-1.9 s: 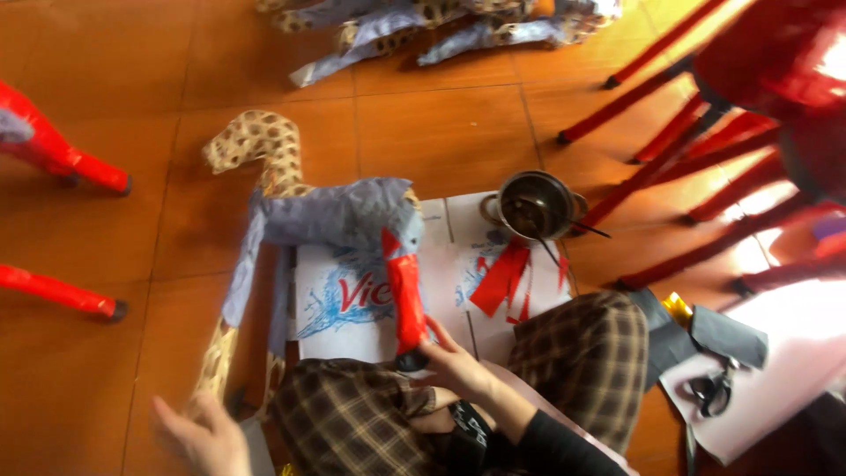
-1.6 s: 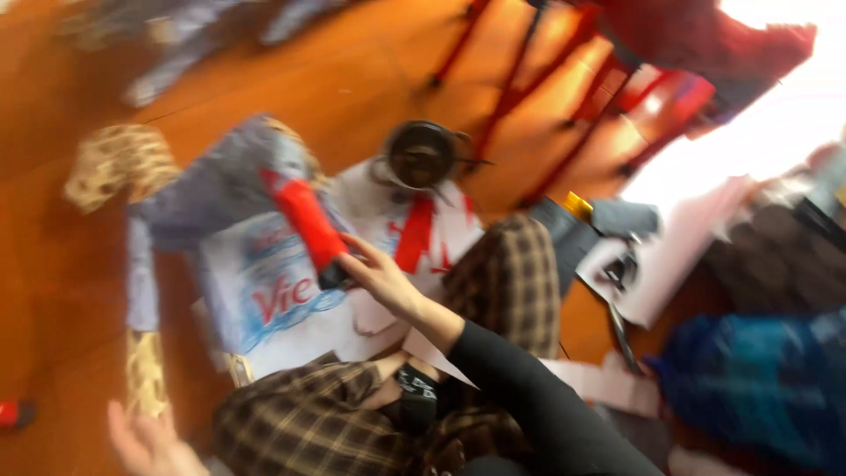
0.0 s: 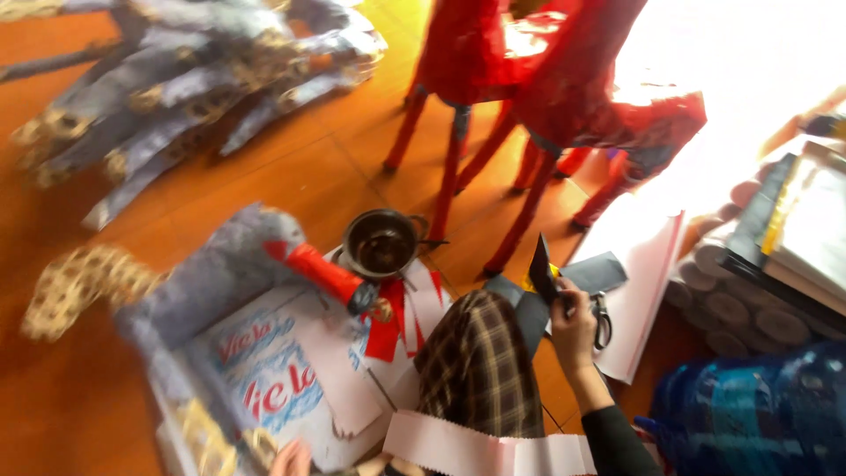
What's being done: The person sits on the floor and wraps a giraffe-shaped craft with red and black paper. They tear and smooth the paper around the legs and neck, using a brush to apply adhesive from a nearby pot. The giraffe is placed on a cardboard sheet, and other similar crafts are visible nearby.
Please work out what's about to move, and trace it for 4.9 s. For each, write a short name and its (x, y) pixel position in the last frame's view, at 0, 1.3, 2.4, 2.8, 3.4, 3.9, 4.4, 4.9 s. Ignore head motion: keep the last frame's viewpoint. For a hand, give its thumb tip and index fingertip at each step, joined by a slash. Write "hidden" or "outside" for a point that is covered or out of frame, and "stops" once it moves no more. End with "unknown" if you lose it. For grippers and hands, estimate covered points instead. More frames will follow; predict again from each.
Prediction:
woven giraffe craft with grey paper body: (205, 280) (149, 308) (146, 301) (143, 304) (156, 293) (150, 293) (153, 297) (162, 294)
black paper square: (542, 271) outside outside (207, 473) (236, 461) (223, 465) (214, 473) (222, 475)
left hand: (313, 448)/(306, 435) outside outside (170, 455)/(172, 459) (211, 432)/(183, 421) (191, 424)/(173, 418) (189, 435)/(181, 427) (190, 429)/(198, 424)
right hand: (557, 303)/(557, 295) (293, 472)/(288, 473) (216, 458)/(228, 447) (186, 466)/(179, 444) (258, 392)/(250, 400) (216, 455)/(235, 454) (201, 462)/(204, 433) (219, 453)/(215, 449)

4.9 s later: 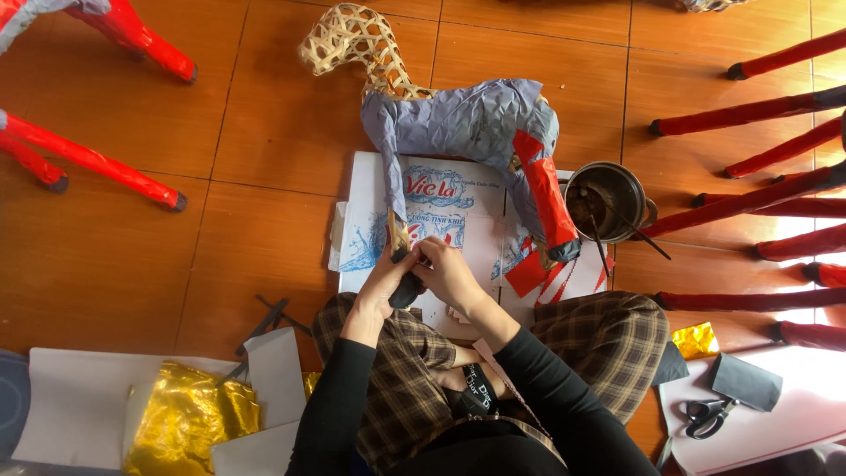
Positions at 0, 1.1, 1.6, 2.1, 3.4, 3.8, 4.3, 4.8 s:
woven giraffe craft with grey paper body: (457, 123) (474, 116) (473, 116) (469, 122) (455, 123) stops
long red paper strip: hidden (540, 289) (579, 234) (590, 224) (420, 264) (432, 259) (437, 257) (472, 273)
left hand: (422, 244)/(414, 238) (421, 257)/(419, 241) (415, 255)/(409, 261) (420, 257)/(413, 248) (381, 259)/(385, 272) (390, 275)/(377, 257) (424, 272)/(398, 253) (420, 265)/(391, 242)
right hand: (415, 268)/(415, 264) (546, 318)/(549, 313) (587, 199)/(584, 202) (592, 203)/(582, 181) (430, 262)/(429, 265) (431, 264)/(434, 252) (426, 263)/(429, 256) (410, 250)/(403, 253)

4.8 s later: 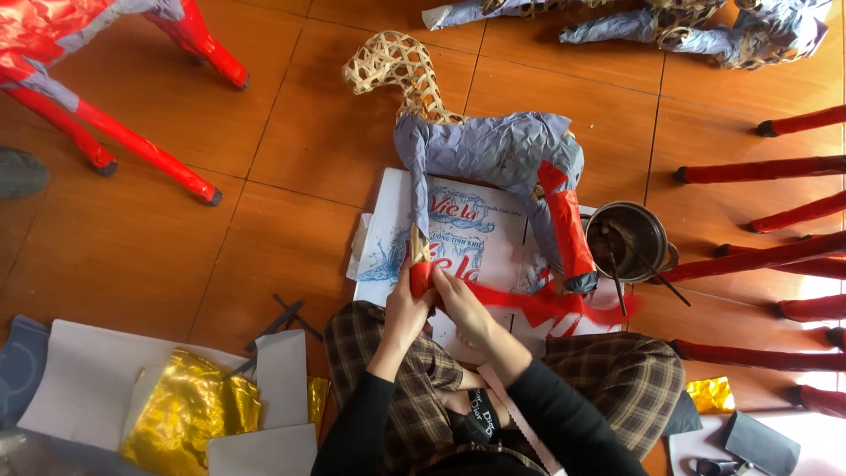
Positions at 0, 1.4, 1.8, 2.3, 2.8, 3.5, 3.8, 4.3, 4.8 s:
long red paper strip: (489, 296) (431, 246) (432, 243) (396, 234) (433, 141) (454, 225) (460, 234) (385, 211) (470, 198)
left hand: (440, 282)/(413, 257) (446, 262)/(418, 254) (436, 270)/(415, 249) (408, 234)/(360, 205) (473, 170)/(481, 119) (430, 241)/(410, 229) (428, 242)/(407, 222) (388, 206)/(348, 173) (427, 201)/(409, 198)
right hand: (431, 267)/(423, 269) (435, 257)/(432, 265) (434, 258)/(427, 272) (400, 243)/(403, 241) (414, 253)/(419, 236) (490, 226)/(483, 242) (422, 231)/(420, 243) (401, 215)/(408, 216) (432, 209)/(427, 220)

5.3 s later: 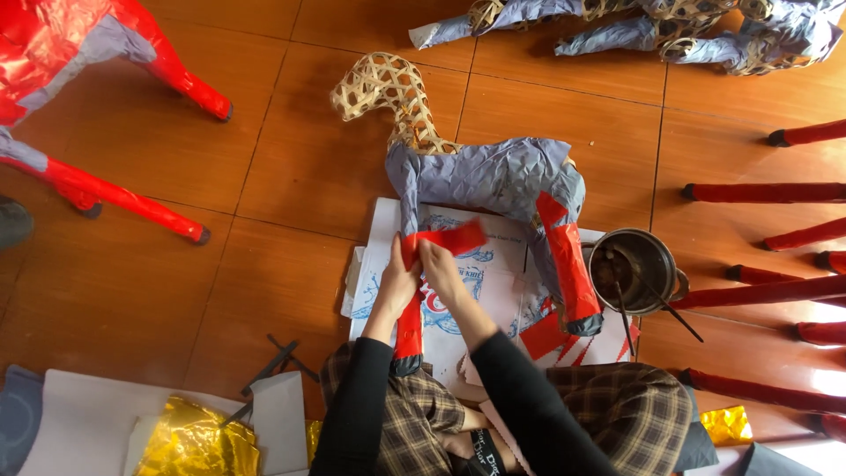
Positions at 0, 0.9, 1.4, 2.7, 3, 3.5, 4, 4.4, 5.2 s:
long red paper strip: (443, 241) (441, 218) (430, 225) (394, 199) (391, 195) (398, 198) (398, 200) (399, 196) (424, 201)
thin glue brush: (621, 312) (621, 312) (621, 312) (633, 298) (613, 310) (456, 231) (436, 217) (616, 251) (639, 322)
left hand: (423, 258)/(401, 236) (421, 213)/(399, 209) (427, 242)/(407, 223) (403, 187)/(403, 188) (398, 190)/(396, 185) (404, 207)/(393, 179) (400, 213)/(391, 179) (401, 209)/(389, 165) (399, 185)/(399, 171)
right hand: (423, 240)/(410, 254) (425, 224)/(421, 234) (425, 228)/(421, 240) (627, 331)/(618, 321) (638, 342)/(625, 331) (489, 271)/(480, 251) (456, 247)/(445, 233) (632, 314)/(623, 297) (418, 208)/(418, 213)

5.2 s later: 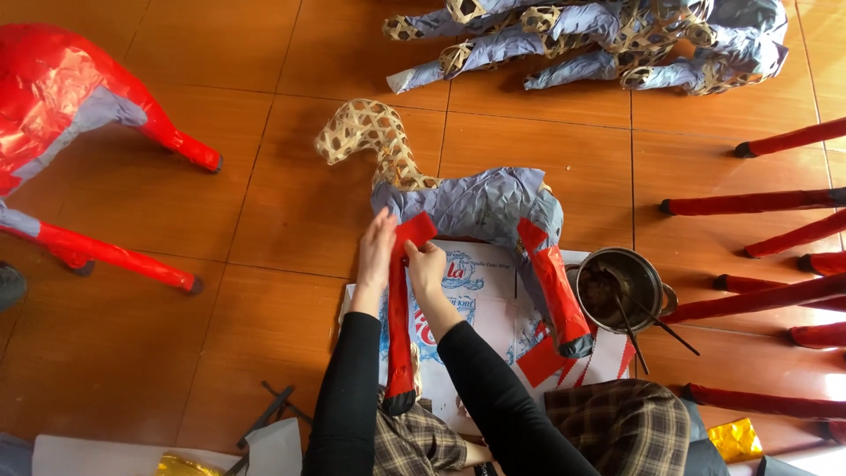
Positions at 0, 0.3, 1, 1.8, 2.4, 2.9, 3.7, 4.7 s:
woven giraffe craft with grey paper body: (469, 205) (466, 202) (469, 208) (469, 207) (469, 198) (359, 128) (349, 269) (347, 271)
long red paper strip: (411, 234) (411, 236) (399, 253) (398, 269) (404, 262) (430, 254) (438, 345) (438, 345)
black paper square: hidden hidden hidden hidden hidden hidden (697, 468) outside
left hand: (383, 222)/(383, 208) (407, 237)/(390, 237) (407, 252)/(389, 239) (386, 221)/(387, 230) (378, 256)/(341, 242) (286, 442)/(345, 369) (441, 371)/(432, 358) (442, 413)/(445, 396)
right hand: (404, 242)/(404, 247) (409, 242)/(412, 249) (392, 234)/(401, 235) (389, 296)/(384, 296) (386, 306)/(393, 285) (490, 398)/(440, 341) outside outside

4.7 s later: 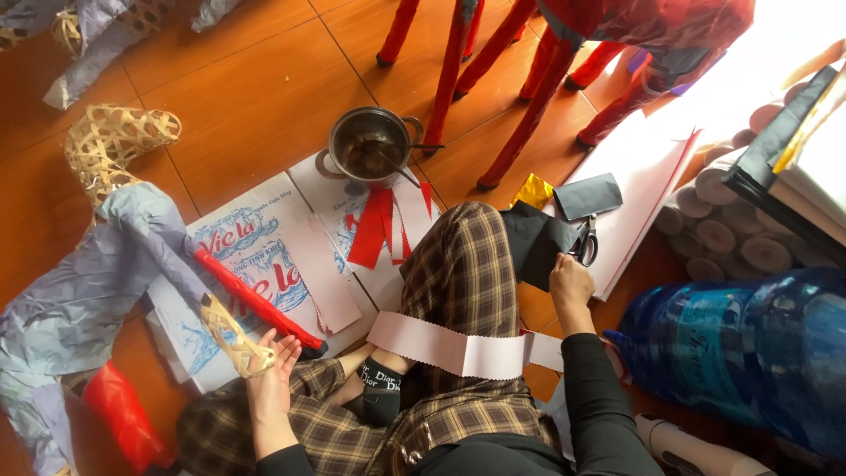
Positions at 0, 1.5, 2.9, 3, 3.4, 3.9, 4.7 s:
woven giraffe craft with grey paper body: (79, 294) (69, 304) (69, 304) (69, 304) (67, 304) (70, 306) (89, 279)
black paper square: (545, 249) (379, 350) (272, 378) (253, 386) (240, 370) (252, 362) (282, 337)
left hand: (273, 342)/(275, 329) (376, 330)/(367, 319) (235, 386)/(256, 375) (228, 387)/(251, 373) (257, 369)/(237, 360) (211, 352)/(218, 347) (259, 323)/(232, 312)
right hand: (562, 252)/(562, 268) (468, 273)/(466, 232) (306, 375)/(265, 342) (305, 396)/(270, 378) (257, 344)/(268, 341) (241, 352)/(249, 339) (304, 296)/(296, 288)

